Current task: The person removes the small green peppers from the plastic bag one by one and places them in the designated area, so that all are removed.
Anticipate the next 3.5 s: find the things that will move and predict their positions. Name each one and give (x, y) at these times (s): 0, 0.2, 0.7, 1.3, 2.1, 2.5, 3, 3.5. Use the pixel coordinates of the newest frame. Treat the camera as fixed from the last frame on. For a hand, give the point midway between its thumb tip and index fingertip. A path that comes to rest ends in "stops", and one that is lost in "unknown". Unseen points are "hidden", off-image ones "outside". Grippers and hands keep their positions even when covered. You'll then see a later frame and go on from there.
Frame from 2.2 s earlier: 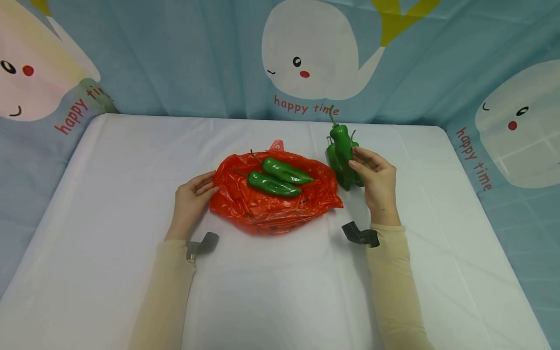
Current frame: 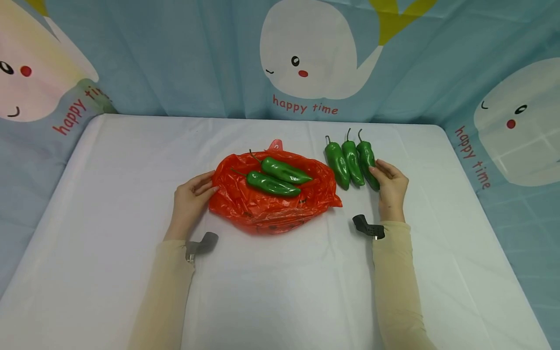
right hand: (370, 163) (371, 163) (376, 164) (373, 164) (352, 158) (336, 160) (310, 169) (287, 180)

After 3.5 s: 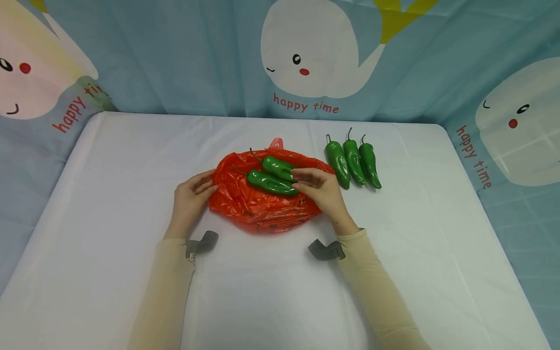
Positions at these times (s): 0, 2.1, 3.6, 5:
right hand: (288, 179) (281, 191) (278, 191) (281, 185)

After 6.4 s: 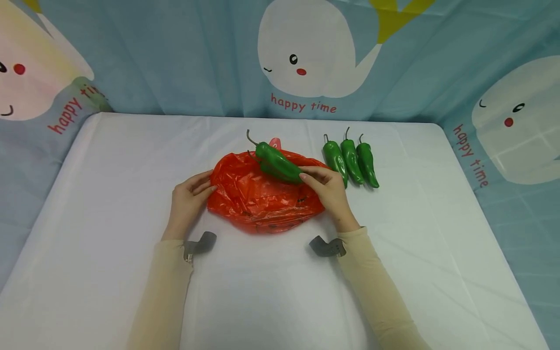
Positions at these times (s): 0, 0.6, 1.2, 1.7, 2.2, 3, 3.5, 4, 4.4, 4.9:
small green pepper: (277, 161) (308, 163) (354, 149) (385, 147) (386, 151) (379, 159) stops
right hand: (295, 172) (324, 175) (367, 164) (393, 160) (394, 164) (386, 172) (382, 173) (380, 173) stops

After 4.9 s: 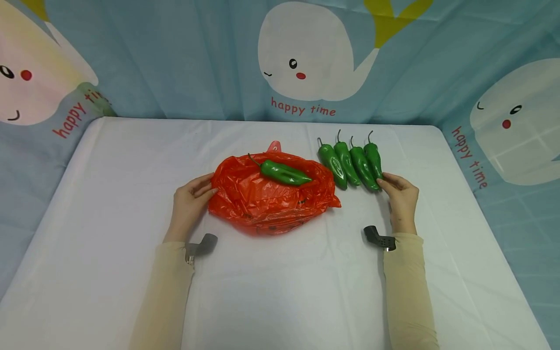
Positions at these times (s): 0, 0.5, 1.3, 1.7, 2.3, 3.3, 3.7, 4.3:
right hand: (377, 176) (378, 175) (387, 168) (375, 166) (347, 166) (293, 165) (282, 167) (278, 167)

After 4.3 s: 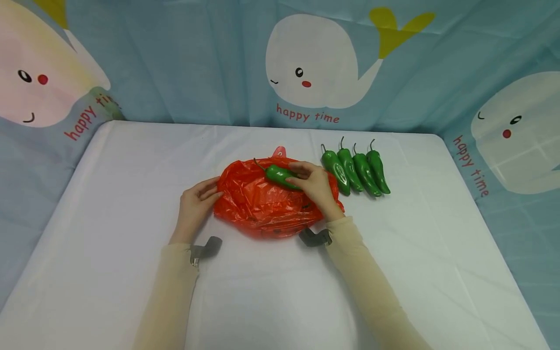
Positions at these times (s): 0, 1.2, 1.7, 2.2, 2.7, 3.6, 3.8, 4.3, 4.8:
small green pepper: (285, 178) (280, 178) (267, 183) (264, 181) (273, 178) (295, 168) (299, 167) (305, 165) (314, 162)
right hand: (282, 172) (273, 177) (262, 182) (260, 181) (270, 176) (293, 167) (298, 165) (303, 163) (314, 159)

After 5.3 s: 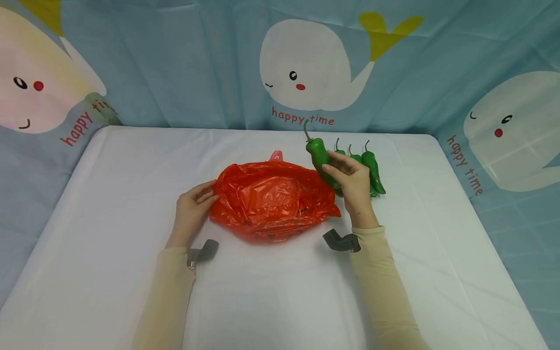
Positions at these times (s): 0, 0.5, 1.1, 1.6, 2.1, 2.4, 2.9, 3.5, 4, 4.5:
small green pepper: (322, 162) (334, 161) (349, 160) (358, 160) (368, 160) (374, 161) (383, 159) (385, 165) (384, 170) (383, 171)
right hand: (322, 158) (334, 157) (349, 155) (359, 154) (368, 156) (374, 156) (383, 154) (385, 159) (386, 166) (384, 169)

